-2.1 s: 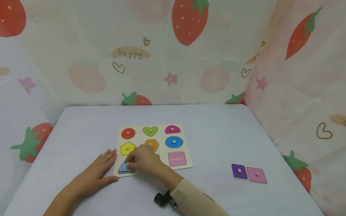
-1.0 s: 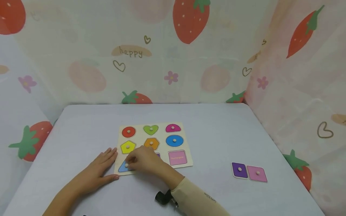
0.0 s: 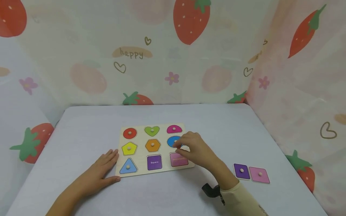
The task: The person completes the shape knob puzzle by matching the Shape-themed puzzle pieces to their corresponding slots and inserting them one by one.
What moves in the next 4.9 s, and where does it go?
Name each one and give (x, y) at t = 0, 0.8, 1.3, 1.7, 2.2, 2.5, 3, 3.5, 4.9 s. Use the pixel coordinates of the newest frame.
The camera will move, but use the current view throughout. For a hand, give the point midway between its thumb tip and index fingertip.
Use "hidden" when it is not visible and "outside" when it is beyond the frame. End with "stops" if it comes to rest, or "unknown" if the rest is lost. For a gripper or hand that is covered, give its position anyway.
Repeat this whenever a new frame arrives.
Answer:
purple square puzzle piece: (242, 172) (242, 172) (242, 172) (242, 171) (242, 172) (241, 170) (232, 160) (216, 154) (180, 148)
right hand: (173, 147) (216, 156) (230, 162) (231, 166) (233, 166) (233, 166) (224, 157) (210, 151) (177, 145)

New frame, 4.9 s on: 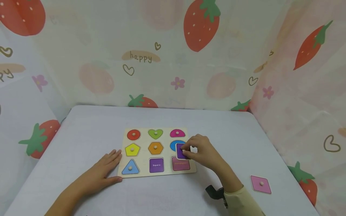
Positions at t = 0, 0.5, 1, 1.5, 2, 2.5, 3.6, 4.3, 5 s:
purple square puzzle piece: (183, 151) (171, 151) (161, 159) (157, 166) stops
right hand: (180, 149) (168, 149) (159, 155) (155, 162) (154, 162) (154, 161) (156, 159) (191, 151) (232, 156)

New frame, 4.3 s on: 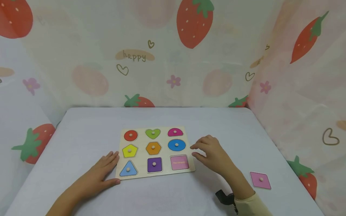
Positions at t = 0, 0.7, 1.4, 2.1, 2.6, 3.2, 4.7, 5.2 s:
pink rectangle puzzle piece: (261, 181) (261, 181) (261, 181) (261, 181) (256, 177) (238, 164) (190, 153) (181, 159)
right hand: (189, 150) (230, 154) (244, 166) (249, 173) (247, 171) (229, 159) (186, 150) (177, 155)

